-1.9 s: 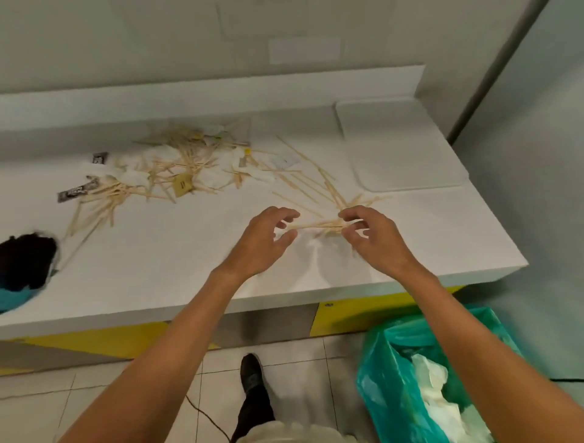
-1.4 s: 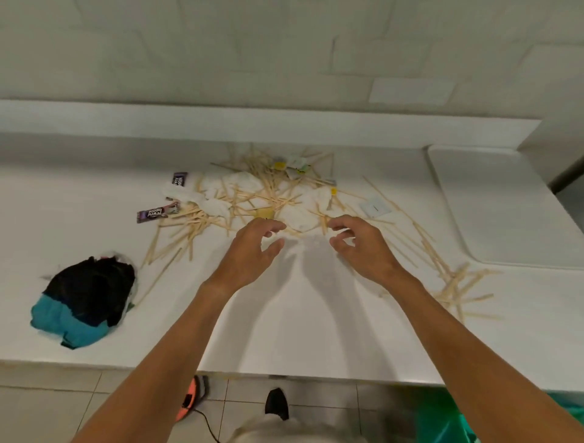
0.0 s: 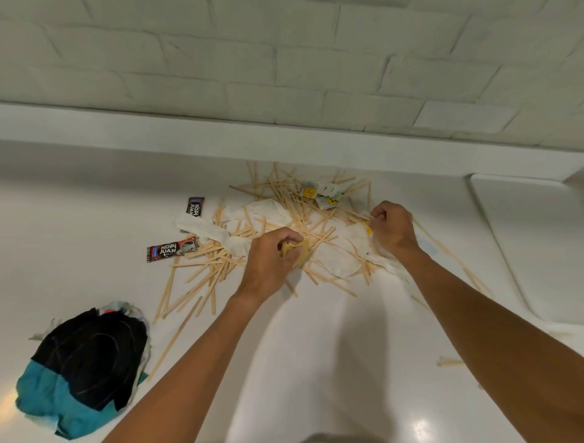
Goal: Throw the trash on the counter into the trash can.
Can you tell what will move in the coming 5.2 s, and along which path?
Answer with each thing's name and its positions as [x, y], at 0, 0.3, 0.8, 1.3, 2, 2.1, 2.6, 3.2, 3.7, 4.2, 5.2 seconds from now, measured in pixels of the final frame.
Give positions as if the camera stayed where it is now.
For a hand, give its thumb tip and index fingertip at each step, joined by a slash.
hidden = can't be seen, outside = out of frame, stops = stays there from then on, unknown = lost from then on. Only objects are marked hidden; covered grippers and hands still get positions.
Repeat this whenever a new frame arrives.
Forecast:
tan-yellow paper packet: [296, 249] [301, 256] [370, 304] outside outside outside hidden hidden hidden hidden hidden
white sachet with yellow label: [370, 230] [369, 218] [411, 285] outside outside stops
white sachet with yellow label: [329, 201] [329, 201] [329, 201] [329, 201] [329, 201] [329, 201] [329, 201] [329, 201] [329, 201] [329, 204] [348, 226]
pale grey square packet: [418, 248] [418, 248] [418, 248] [418, 248] [418, 248] [418, 248] [418, 248] [418, 248] [417, 248] [413, 247] [411, 259]
left hand: [302, 247]/[304, 239] [304, 253]/[306, 248] [375, 312]/[380, 308] outside outside outside outside [396, 315]/[400, 312] [348, 264]/[352, 263] [328, 211]/[330, 202] [350, 230]/[350, 223]
right hand: [373, 222]/[370, 219] [378, 214]/[387, 216] [441, 313]/[443, 302] outside outside outside outside [462, 317]/[462, 313] [417, 257]/[424, 245] [414, 252]/[422, 244] [422, 262]/[434, 251]

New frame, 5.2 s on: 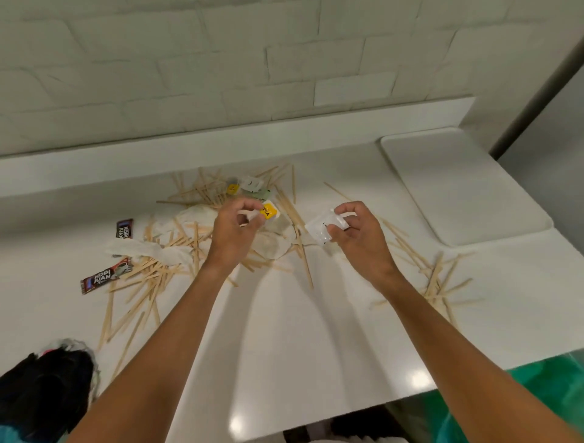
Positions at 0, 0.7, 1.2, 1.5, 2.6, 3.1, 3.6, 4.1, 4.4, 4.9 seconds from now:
white sachet with yellow label: [266, 211] [499, 346] outside outside hidden hidden hidden hidden hidden hidden
white sachet with yellow label: [233, 187] [233, 187] [233, 187] [233, 187] [233, 187] [233, 187] [235, 188] [240, 192] [241, 196] [247, 196]
pale grey square packet: [326, 226] [534, 341] outside hidden hidden hidden hidden hidden hidden hidden
white paper packet: [251, 184] [251, 184] [251, 184] [251, 184] [251, 184] [251, 184] [250, 183] [252, 182] [259, 197] [282, 205]
left hand: [265, 214]/[263, 208] [469, 336]/[465, 331] outside outside [311, 279]/[315, 275] [237, 221]/[238, 219] [229, 183]/[227, 178] [229, 189]/[236, 186] [241, 193]/[235, 183] [251, 196]/[247, 197]
right hand: [328, 225]/[335, 213] [554, 354]/[560, 355] outside outside [368, 262]/[364, 257] [280, 206]/[271, 203] [254, 186]/[255, 179] [257, 179]/[256, 179] [262, 192]/[261, 187] [286, 199]/[285, 194]

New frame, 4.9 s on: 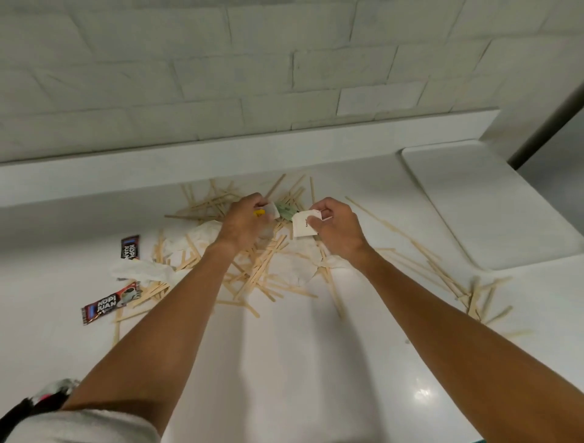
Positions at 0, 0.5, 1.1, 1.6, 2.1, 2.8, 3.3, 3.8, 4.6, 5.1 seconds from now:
white sachet with yellow label: [266, 212] [335, 269] outside outside hidden hidden hidden hidden hidden hidden
white paper packet: [306, 223] [379, 272] outside hidden hidden hidden hidden hidden hidden hidden
light green packet: [287, 210] [287, 210] [287, 210] [287, 210] [287, 210] [287, 210] [287, 210] [277, 209] [261, 210] [334, 257]
Kopi Juan coffee sachet: [130, 248] [130, 248] [130, 248] [130, 248] [130, 248] [130, 248] [130, 248] [131, 242] [175, 221] [283, 262]
left hand: [271, 212]/[267, 214] [343, 272]/[340, 269] outside outside outside [335, 314]/[341, 318] [235, 261]/[239, 260] [136, 242]/[131, 236] [184, 221]/[186, 230] [292, 260]/[286, 262]
right hand: [312, 217]/[311, 211] [389, 270]/[393, 265] outside outside outside [380, 286]/[378, 286] [300, 227]/[298, 220] [279, 216]/[274, 211] [263, 212]/[261, 209] [337, 265]/[346, 253]

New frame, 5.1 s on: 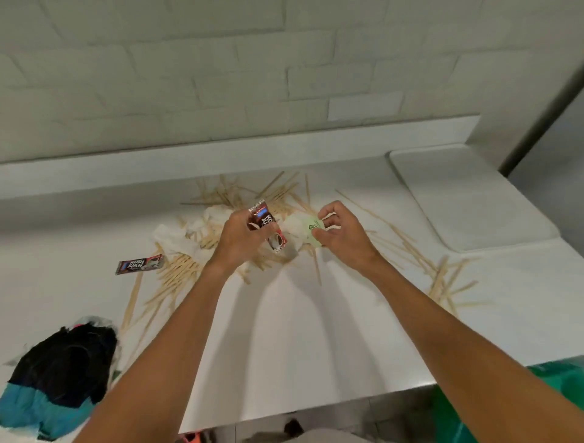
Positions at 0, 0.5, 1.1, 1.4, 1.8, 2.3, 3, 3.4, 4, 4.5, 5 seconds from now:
light green packet: [315, 230] [549, 352] hidden hidden hidden hidden hidden hidden hidden hidden hidden
Kopi Juan coffee sachet: [268, 226] [469, 335] outside outside stops
Kopi Juan coffee sachet: [140, 264] [140, 264] [140, 264] [140, 264] [140, 264] [140, 264] [154, 262] [159, 267] [219, 233] [273, 265] [404, 266]
crumpled white tissue: [204, 254] [204, 254] [204, 254] [204, 254] [204, 254] [204, 254] [204, 254] [213, 257] [222, 213] [237, 224] [237, 224]
left hand: [276, 225]/[271, 228] [481, 338]/[475, 311] outside outside outside [360, 294]/[360, 292] [149, 264]/[147, 256] [147, 266]/[150, 257] [205, 244]/[209, 236] [257, 274]/[260, 266] [387, 285]/[389, 277]
right hand: [314, 232]/[320, 220] [561, 359]/[566, 356] outside outside outside [403, 292]/[402, 292] [207, 253]/[201, 250] [206, 264]/[198, 253] [235, 237]/[237, 222] [272, 266]/[275, 264] [457, 280]/[455, 275]

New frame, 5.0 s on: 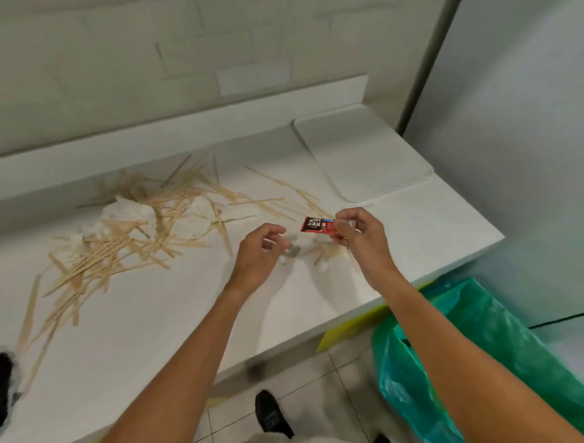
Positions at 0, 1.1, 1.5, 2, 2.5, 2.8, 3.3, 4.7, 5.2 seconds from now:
Kopi Juan coffee sachet: [324, 226] [469, 402] stops
crumpled white tissue: [193, 219] [193, 219] [193, 219] [193, 219] [204, 219] [195, 231] [151, 176] [491, 312] [462, 357]
crumpled white tissue: [239, 213] [239, 213] [239, 213] [239, 213] [239, 213] [219, 216] [213, 174] [548, 338] [531, 392]
left hand: [285, 242]/[286, 234] [492, 325]/[496, 302] [364, 260]/[362, 241] [290, 227]/[291, 209] [204, 227]/[206, 205] [187, 232]/[195, 221] [115, 173]/[112, 166] [538, 320]/[536, 310] [523, 375]/[516, 344]
right hand: [337, 225]/[336, 220] [546, 358]/[541, 347] [436, 268]/[430, 258] [343, 246]/[340, 223] [253, 219]/[248, 206] [210, 221]/[203, 210] [211, 186]/[201, 169] outside outside

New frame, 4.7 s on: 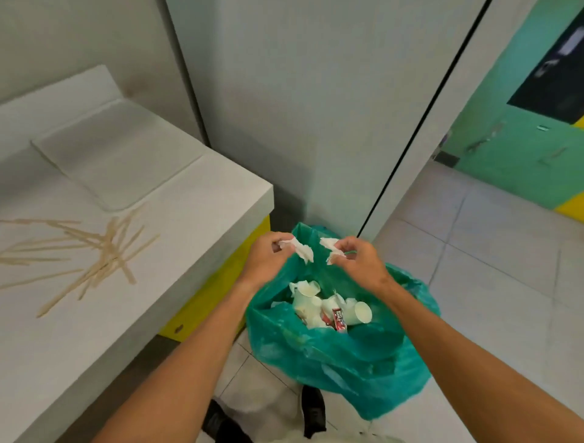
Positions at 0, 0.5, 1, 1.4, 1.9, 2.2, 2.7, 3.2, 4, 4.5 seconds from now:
crumpled white tissue: [298, 248] [308, 291] [308, 291] hidden hidden hidden hidden hidden hidden hidden
crumpled white tissue: [333, 249] [343, 294] [353, 335] [353, 335] hidden hidden hidden hidden hidden hidden
crumpled white tissue: outside outside outside outside outside outside outside outside outside [16, 264]
left hand: [294, 246]/[295, 238] [319, 289]/[314, 267] [263, 264]/[264, 250] [100, 273]/[104, 260] outside outside outside outside outside outside
right hand: [332, 258]/[333, 254] [362, 297]/[360, 285] [294, 260]/[288, 250] [146, 251]/[134, 244] outside outside outside outside outside [36, 255]/[28, 255]

